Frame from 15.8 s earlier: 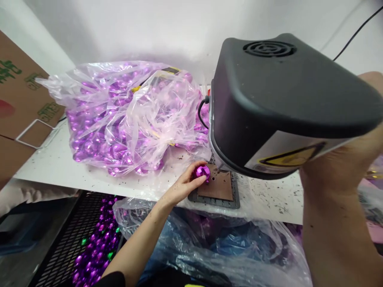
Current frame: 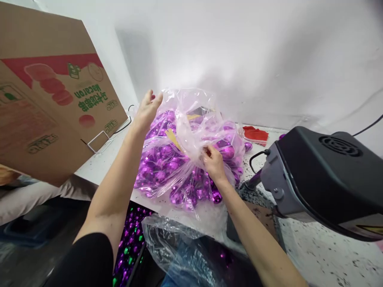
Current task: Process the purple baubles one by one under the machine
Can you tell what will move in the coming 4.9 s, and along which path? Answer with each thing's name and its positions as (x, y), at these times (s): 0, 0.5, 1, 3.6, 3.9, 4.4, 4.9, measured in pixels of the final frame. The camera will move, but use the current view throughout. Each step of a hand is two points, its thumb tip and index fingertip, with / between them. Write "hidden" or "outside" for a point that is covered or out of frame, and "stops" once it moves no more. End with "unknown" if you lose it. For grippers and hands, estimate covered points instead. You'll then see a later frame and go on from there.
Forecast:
purple faceted bauble: hidden hidden (232, 267) (237, 268) outside (268, 269) (233, 251)
open clear plastic bag: (191, 255) (191, 255) (191, 255) (224, 278) outside outside outside
right hand: (199, 147)/(201, 148) (206, 156)/(203, 156) (197, 161)/(195, 160) (231, 264)/(235, 260) outside (262, 279)/(262, 249) (252, 251)/(250, 228)

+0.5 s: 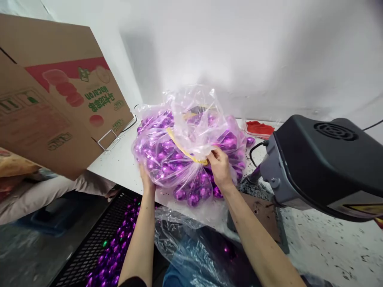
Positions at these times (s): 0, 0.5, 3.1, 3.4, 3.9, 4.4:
purple faceted bauble: hidden (230, 251) (238, 257) outside (264, 253) (230, 237)
open clear plastic bag: (200, 251) (200, 251) (225, 265) (249, 286) (253, 281) (253, 281)
right hand: (205, 148)/(203, 149) (196, 154)/(196, 153) (232, 253)/(236, 250) outside/(253, 284) (258, 263)/(261, 238) (250, 238)/(249, 218)

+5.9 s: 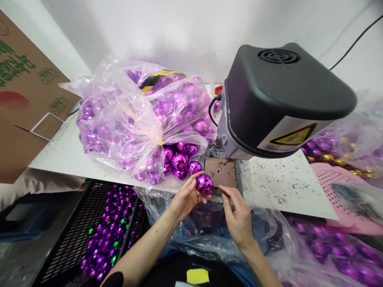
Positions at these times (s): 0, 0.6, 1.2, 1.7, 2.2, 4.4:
purple faceted bauble: (204, 184) (216, 164) (222, 169) (222, 167) (223, 168) (207, 220)
red-handled drill press lever: (338, 105) (338, 105) (338, 105) (355, 123) (321, 188) hidden
left hand: (199, 180)/(205, 172) (218, 166)/(214, 154) (227, 177)/(222, 160) (227, 176)/(225, 161) (225, 176)/(224, 162) (201, 177)/(205, 164)
right hand: (224, 196)/(219, 187) (230, 204)/(223, 196) (306, 175)/(301, 155) (325, 113)/(318, 119) (292, 167)/(298, 173) (341, 85)/(314, 101)

